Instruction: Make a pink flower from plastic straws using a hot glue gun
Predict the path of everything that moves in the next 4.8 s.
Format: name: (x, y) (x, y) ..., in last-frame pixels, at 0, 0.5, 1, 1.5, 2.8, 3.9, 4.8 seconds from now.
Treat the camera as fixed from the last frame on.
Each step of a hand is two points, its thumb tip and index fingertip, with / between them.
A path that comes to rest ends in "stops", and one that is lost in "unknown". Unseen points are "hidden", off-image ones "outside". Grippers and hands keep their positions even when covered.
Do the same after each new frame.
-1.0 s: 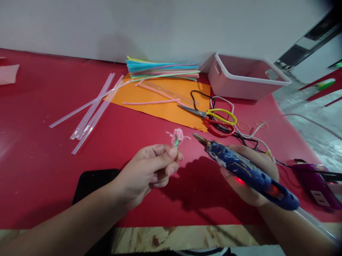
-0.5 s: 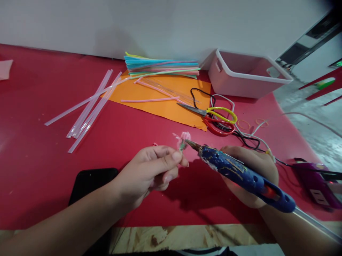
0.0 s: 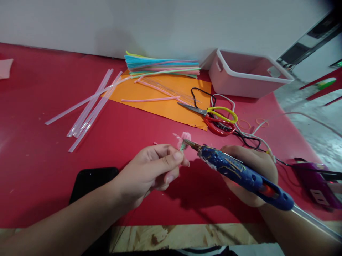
blue hot glue gun: (238, 171) (238, 170) (242, 173) (247, 175) (239, 173) (240, 171) (238, 173)
left hand: (188, 152)/(184, 167) (188, 151)/(177, 162) (186, 151)/(173, 163) (185, 152)/(172, 161) (183, 150)/(185, 163) (181, 150)/(185, 162) (187, 150)/(181, 164)
right hand: (221, 169)/(220, 165) (224, 170)/(222, 165) (228, 172)/(222, 166) (231, 173)/(228, 168) (230, 174)/(228, 169) (229, 173)/(230, 169) (228, 173)/(222, 165)

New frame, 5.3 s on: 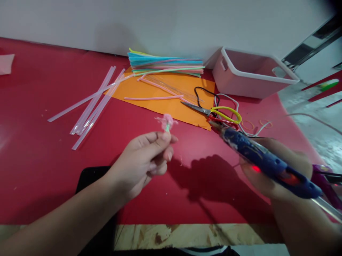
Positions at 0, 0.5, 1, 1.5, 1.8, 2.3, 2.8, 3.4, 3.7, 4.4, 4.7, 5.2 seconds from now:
pink straw flower on a thin stem: (167, 122) (144, 106) (142, 103) (148, 107) (148, 113) (160, 123) (162, 125) (176, 135) (176, 136) (182, 149) (186, 150) (188, 151)
blue hot glue gun: (259, 156) (218, 157) (213, 139) stops
small pink straw petal: hidden hidden hidden hidden (175, 153) (175, 153) (175, 153) (182, 153) (193, 149) (191, 153) (192, 157) (192, 156)
left hand: (172, 134)/(174, 143) (152, 121)/(154, 120) (153, 120)/(154, 121) (153, 123)/(159, 123) (151, 130)/(155, 125) (163, 137)/(168, 137) (166, 141)/(165, 145) (178, 148)/(181, 158) (180, 149)/(183, 160) (182, 161)/(184, 175) (186, 163)/(188, 176) (187, 165)/(189, 177)
right hand: (239, 161)/(240, 150) (230, 151)/(213, 142) (158, 152)/(158, 155) (177, 162)/(173, 160) (187, 173)/(179, 176) (194, 170)/(179, 174) (189, 160)/(176, 153) (192, 159)/(180, 161) (200, 153)/(189, 151) (197, 154)/(193, 151) (200, 156)/(199, 156) (198, 157)/(200, 160)

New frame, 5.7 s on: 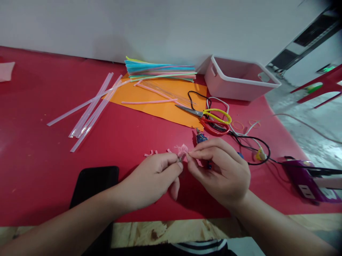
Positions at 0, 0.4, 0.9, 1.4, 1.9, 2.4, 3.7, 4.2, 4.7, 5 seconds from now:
pink straw flower on a thin stem: (182, 151) (183, 151) (181, 149) (181, 148) (165, 130) (162, 126) (171, 136) (181, 143) (186, 148) (186, 147)
small pink straw petal: (169, 151) (169, 151) (169, 151) (169, 151) (172, 156) (187, 149) (192, 152) (189, 147) stops
left hand: (180, 165)/(181, 176) (181, 164)/(182, 177) (180, 161)/(179, 177) (181, 160)/(181, 175) (169, 141)/(171, 153) (170, 138)/(168, 147) (170, 145)/(170, 157) (179, 154)/(178, 169) (183, 158)/(180, 175) (184, 158)/(180, 175)
right hand: (190, 155)/(193, 159) (189, 155)/(192, 159) (190, 154)/(190, 153) (193, 156)/(194, 157) (175, 158)/(173, 157) (189, 149)/(184, 147) (191, 155)/(189, 147) (196, 156)/(196, 155) (197, 154)/(199, 153) (197, 152)/(199, 153)

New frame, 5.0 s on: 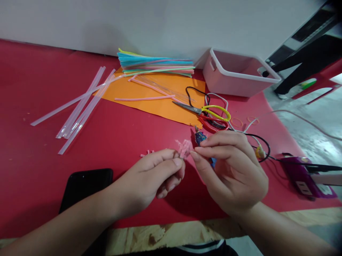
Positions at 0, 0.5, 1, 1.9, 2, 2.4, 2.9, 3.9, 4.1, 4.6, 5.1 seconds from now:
pink straw flower on a thin stem: (185, 148) (184, 148) (183, 148) (183, 149) (184, 149) (178, 140) (169, 131) (166, 129) (168, 132) (171, 153) (183, 165)
small pink straw petal: (189, 151) (188, 149) (187, 151) (187, 150) (187, 150) (186, 141) (180, 135) (177, 133) (179, 136) hidden hidden
left hand: (182, 160)/(178, 179) (181, 159)/(179, 178) (183, 160)/(177, 179) (183, 162)/(178, 180) (183, 161)/(179, 180) (176, 151)/(175, 169) (170, 142)/(169, 160) (168, 141)/(167, 159) (167, 142)/(169, 157) (165, 160)/(167, 172) (181, 169)/(166, 189)
right hand: (196, 153)/(199, 154) (196, 153)/(194, 148) (193, 153)/(195, 152) (195, 153)/(192, 154) (195, 153)/(192, 154) (216, 154)/(205, 156) (201, 151)/(195, 149) (211, 140)/(207, 144) (203, 141)/(202, 144) (244, 63)/(276, 18) unknown

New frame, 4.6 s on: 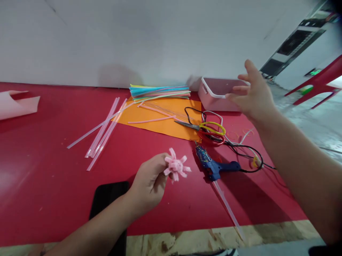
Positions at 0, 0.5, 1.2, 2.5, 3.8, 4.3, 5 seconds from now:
pink straw flower on a thin stem: (176, 166) (183, 172) (180, 162) (181, 163) (172, 149) (180, 157) (170, 163)
left hand: (172, 171)/(175, 180) (183, 176)/(174, 193) (183, 174)/(172, 193) (185, 176)/(175, 192) (174, 160)/(176, 164) (180, 169)/(178, 168) (169, 165)/(168, 171)
right hand: (227, 93)/(241, 68) (194, 162)/(180, 163) (190, 175)/(191, 174) (206, 174)/(190, 174) (191, 168)/(185, 160) (172, 177)/(169, 184) (169, 175)/(173, 182)

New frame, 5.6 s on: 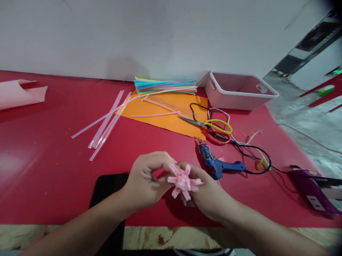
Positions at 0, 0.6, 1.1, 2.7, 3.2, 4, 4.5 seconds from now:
pink straw flower on a thin stem: (183, 181) (167, 141) (161, 136) (160, 133) (167, 138) stops
blue hot glue gun: (213, 164) (213, 164) (213, 164) (224, 184) (212, 176) stops
left hand: (189, 181)/(175, 185) (179, 157)/(181, 161) (171, 157)/(164, 156) (165, 146)/(159, 157) (170, 152)/(164, 162) stops
right hand: (169, 176)/(174, 182) (168, 189)/(177, 188) (196, 180)/(189, 176) (209, 176)/(206, 171) (206, 176)/(205, 169) (208, 178)/(205, 170) (206, 174)/(207, 168)

